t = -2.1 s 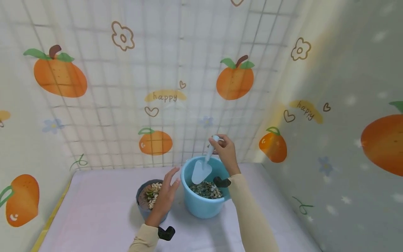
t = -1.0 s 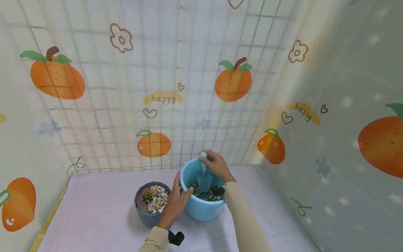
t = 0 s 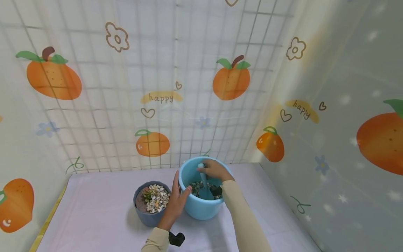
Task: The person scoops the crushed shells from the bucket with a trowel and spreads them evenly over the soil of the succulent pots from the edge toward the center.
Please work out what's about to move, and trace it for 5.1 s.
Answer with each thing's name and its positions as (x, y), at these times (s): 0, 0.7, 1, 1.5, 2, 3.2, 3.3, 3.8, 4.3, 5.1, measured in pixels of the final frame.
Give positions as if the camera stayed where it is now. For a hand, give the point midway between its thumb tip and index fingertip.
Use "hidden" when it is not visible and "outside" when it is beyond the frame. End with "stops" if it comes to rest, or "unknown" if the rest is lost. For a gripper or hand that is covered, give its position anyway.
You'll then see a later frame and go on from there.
light blue plastic trowel: (205, 184) (206, 185) (203, 186) (203, 182) (203, 179) (202, 168) (200, 167) (180, 167) (167, 174) (162, 179)
right hand: (212, 169) (214, 170) (212, 167) (213, 158) (216, 153) (221, 140) (219, 140) (201, 140) (190, 148) (181, 152)

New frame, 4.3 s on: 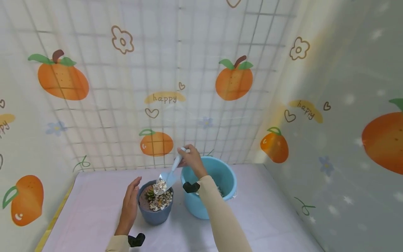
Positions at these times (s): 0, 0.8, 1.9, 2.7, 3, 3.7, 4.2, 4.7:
light blue plastic trowel: (170, 174) (165, 178) (166, 178) (166, 179) (166, 179) stops
left hand: (155, 179) (155, 185) stops
right hand: (192, 148) (184, 151) stops

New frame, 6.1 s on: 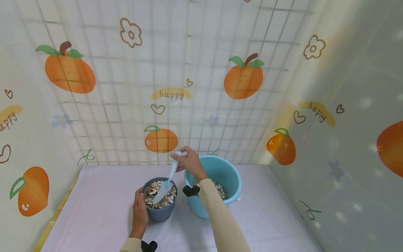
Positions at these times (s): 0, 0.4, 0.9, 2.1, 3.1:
light blue plastic trowel: (168, 181) (170, 182) (169, 181) (197, 153) (208, 180)
left hand: (158, 186) (158, 186) (159, 186) (178, 167) (209, 176)
right hand: (188, 153) (187, 153) (188, 153) (228, 131) (227, 158)

